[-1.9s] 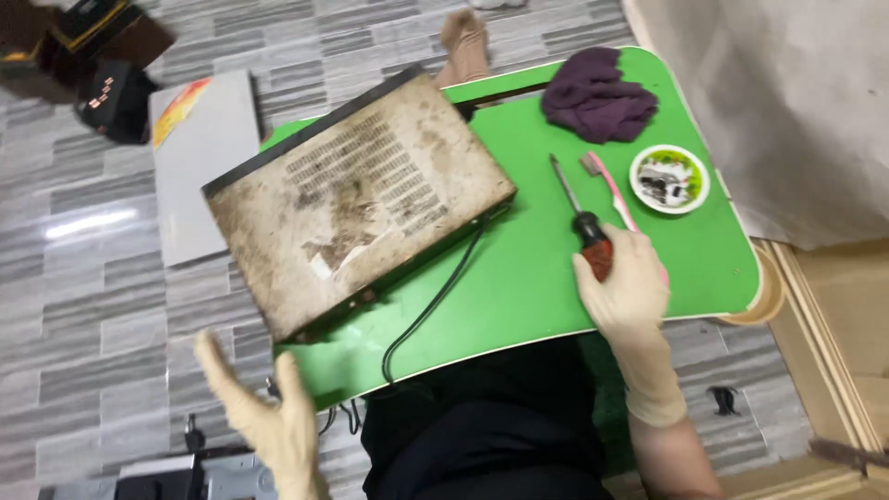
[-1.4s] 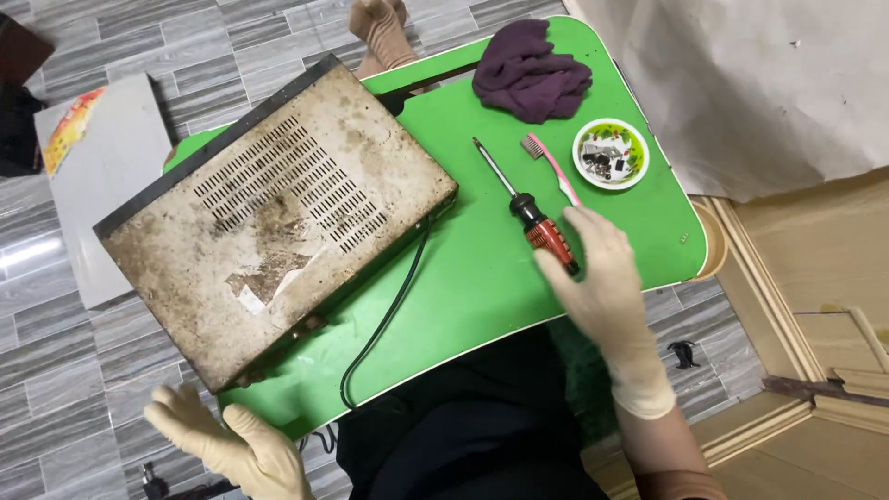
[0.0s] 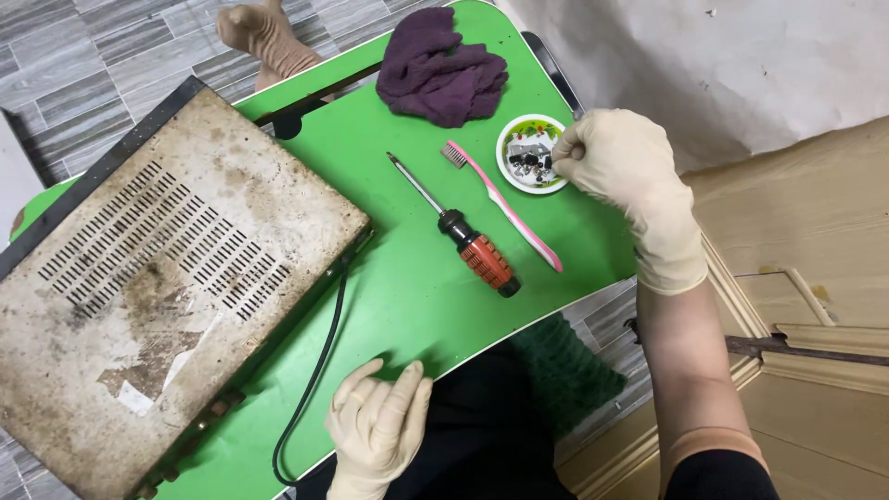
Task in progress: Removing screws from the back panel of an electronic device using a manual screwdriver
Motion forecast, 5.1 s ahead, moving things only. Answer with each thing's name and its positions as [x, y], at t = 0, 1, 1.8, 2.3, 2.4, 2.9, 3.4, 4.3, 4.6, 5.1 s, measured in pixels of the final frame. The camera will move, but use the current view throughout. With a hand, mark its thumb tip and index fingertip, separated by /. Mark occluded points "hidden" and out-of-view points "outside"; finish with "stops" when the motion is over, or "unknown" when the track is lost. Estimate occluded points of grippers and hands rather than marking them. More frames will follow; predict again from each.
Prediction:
screwdriver with orange and black handle: [453, 224] [453, 224] [453, 224] [453, 224] [450, 233] [478, 353] [468, 355] [454, 397] [437, 408] [399, 407]
small metal screw: hidden hidden hidden hidden hidden [310, 360] [310, 367] [302, 408] [324, 383] [288, 370]
left hand: [422, 371]/[415, 365] [406, 382]/[412, 362] [378, 394]/[387, 388] [318, 373]/[326, 352] [310, 373]/[317, 352] [299, 371]/[306, 349] [297, 374]/[307, 356] [295, 416]/[306, 395] [271, 449]/[253, 398] [188, 458]/outside
right hand: [569, 169]/[565, 167] [477, 298]/[470, 292] [399, 388]/[389, 385] [435, 308]/[446, 246] [438, 296]/[440, 244] [509, 421]/[479, 374] [495, 420]/[466, 375] [459, 458]/[436, 411] [435, 474]/[413, 433] [391, 468]/[368, 451]

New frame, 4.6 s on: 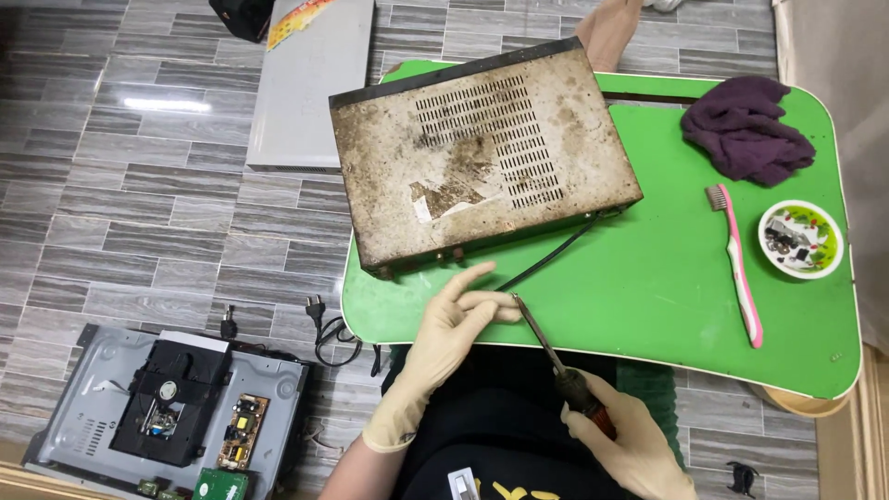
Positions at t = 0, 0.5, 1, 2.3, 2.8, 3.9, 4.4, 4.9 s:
screwdriver with orange and black handle: [568, 381] [544, 357] [520, 345] [519, 339] [518, 340] [522, 340] [525, 336] [524, 330]
small metal screw: [514, 296] [507, 266] [492, 248] [494, 247] [492, 249] [498, 250] [493, 249] [491, 243]
left hand: [492, 307]/[492, 266] [420, 278]/[335, 221] [450, 256]/[427, 205] [447, 256]/[428, 208] [445, 262]/[428, 213] [482, 380]/[486, 394] [511, 335]/[532, 350] [523, 337]/[534, 340]
right hand: [571, 421]/[561, 380] [548, 388]/[527, 366] [527, 367]/[501, 355] [525, 361]/[499, 353] [525, 358]/[498, 354] [550, 342]/[503, 347] [556, 332]/[509, 355] [531, 417]/[551, 359]

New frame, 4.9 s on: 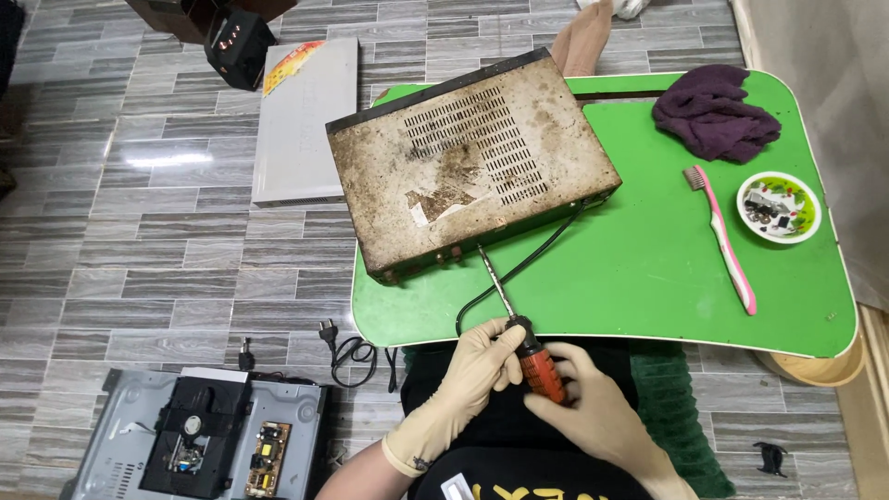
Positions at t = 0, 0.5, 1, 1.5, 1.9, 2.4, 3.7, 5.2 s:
left hand: [517, 330]/[529, 333] [385, 250]/[378, 235] [350, 143]/[356, 128] [350, 146]/[356, 129] [354, 146]/[341, 128] [380, 146]/[324, 139] [463, 138]/[425, 83] [461, 140]/[440, 91]
right hand: [534, 407]/[548, 351] [562, 389]/[556, 356] [553, 383]/[557, 351] [563, 363]/[531, 364] [552, 363]/[522, 362] [542, 374]/[536, 349] [551, 359]/[536, 349] [559, 348]/[520, 352]

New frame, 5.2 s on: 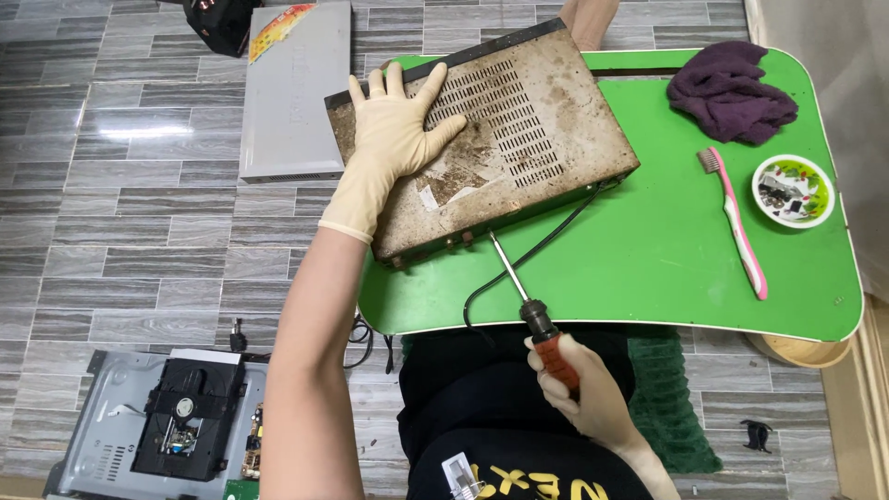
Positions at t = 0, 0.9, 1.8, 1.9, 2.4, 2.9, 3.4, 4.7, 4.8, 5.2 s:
screwdriver with orange and black handle: [533, 312] [524, 313] [523, 314] [521, 315] [523, 315] [525, 313] [526, 311] [803, 143] [824, 146] [823, 160]
left hand: [466, 118]/[443, 64] [466, 121]/[452, 70] [467, 121]/[454, 70] [469, 120]/[455, 68] [468, 122]/[454, 72] [466, 120]/[454, 69] [464, 121]/[448, 70] [473, 245]/[458, 181] [472, 243]/[457, 181] [465, 254]/[450, 191]
right hand: [567, 337]/[527, 341] [550, 319]/[524, 337] [537, 322]/[520, 333] [558, 317]/[514, 336] [550, 328]/[512, 331] [557, 324]/[517, 326] [537, 335]/[534, 325] [801, 180]/[803, 165] [820, 180]/[823, 165] [825, 193]/[828, 181]

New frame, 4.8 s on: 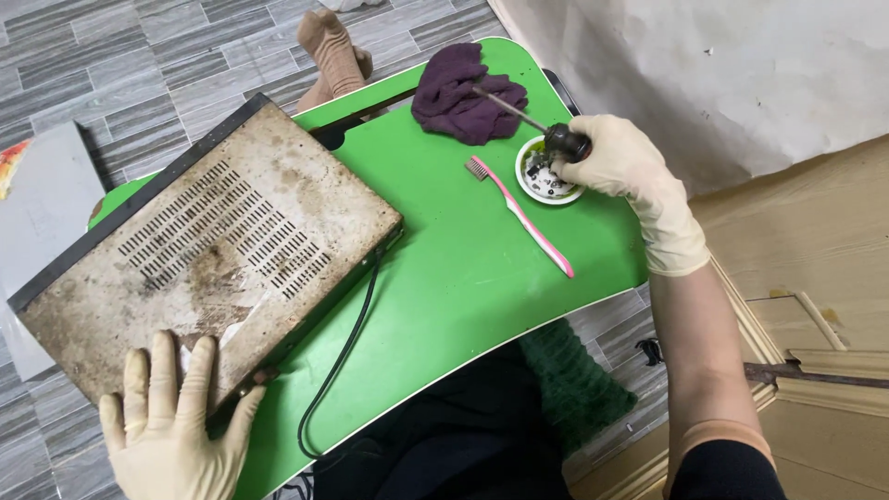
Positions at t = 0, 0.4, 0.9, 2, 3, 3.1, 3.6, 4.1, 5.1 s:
screwdriver with orange and black handle: [556, 137] [560, 151] [543, 154] [437, 355] [435, 418] [429, 421] [427, 415] [430, 414] [433, 437]
small metal screw: hidden hidden hidden [402, 413] [297, 401] [294, 405] [305, 405] [307, 409] [325, 418]
left hand: [261, 392]/[204, 342] [268, 400]/[209, 349] [287, 423]/[216, 392] [397, 424]/[392, 401] [293, 415]/[294, 395] [289, 416]/[290, 396] [299, 417]/[302, 399] [302, 418]/[307, 404] [318, 423]/[326, 413]
right hand: [566, 170]/[565, 153] [574, 181]/[574, 166] [558, 183]/[570, 155] [408, 407]/[423, 377] [462, 456]/[447, 402] [459, 456]/[440, 406] [455, 447]/[437, 399] [463, 444]/[439, 397] [457, 475]/[431, 418]

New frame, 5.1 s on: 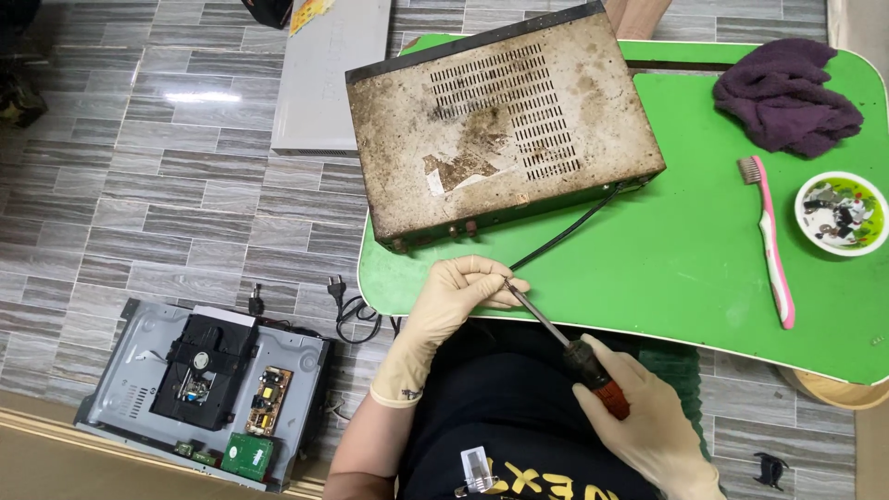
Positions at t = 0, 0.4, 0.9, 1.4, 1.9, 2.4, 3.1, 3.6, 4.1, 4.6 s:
screwdriver with orange and black handle: [576, 354] [568, 350] [573, 347] [572, 352] [555, 352] [510, 333] [487, 337] [474, 332] stops
small metal screw: [506, 281] [498, 273] [497, 265] [497, 273] [486, 269] [470, 242] [447, 243] [440, 233] stops
left hand: [499, 280]/[507, 278] [488, 267]/[496, 260] [487, 268]/[496, 261] [488, 275]/[498, 271] [483, 274]/[496, 262] [443, 284]/[454, 274] [458, 294]/[473, 286] [459, 287]/[472, 277] [459, 284]/[472, 275] [460, 309]/[486, 305]
right hand: [582, 396]/[584, 338] [574, 395]/[579, 336] [577, 391]/[584, 326] [580, 397]/[581, 336] [560, 397]/[554, 366] [514, 374]/[512, 358] [489, 383]/[489, 358] [470, 373]/[474, 355] [468, 369]/[472, 355] [479, 371]/[450, 359]

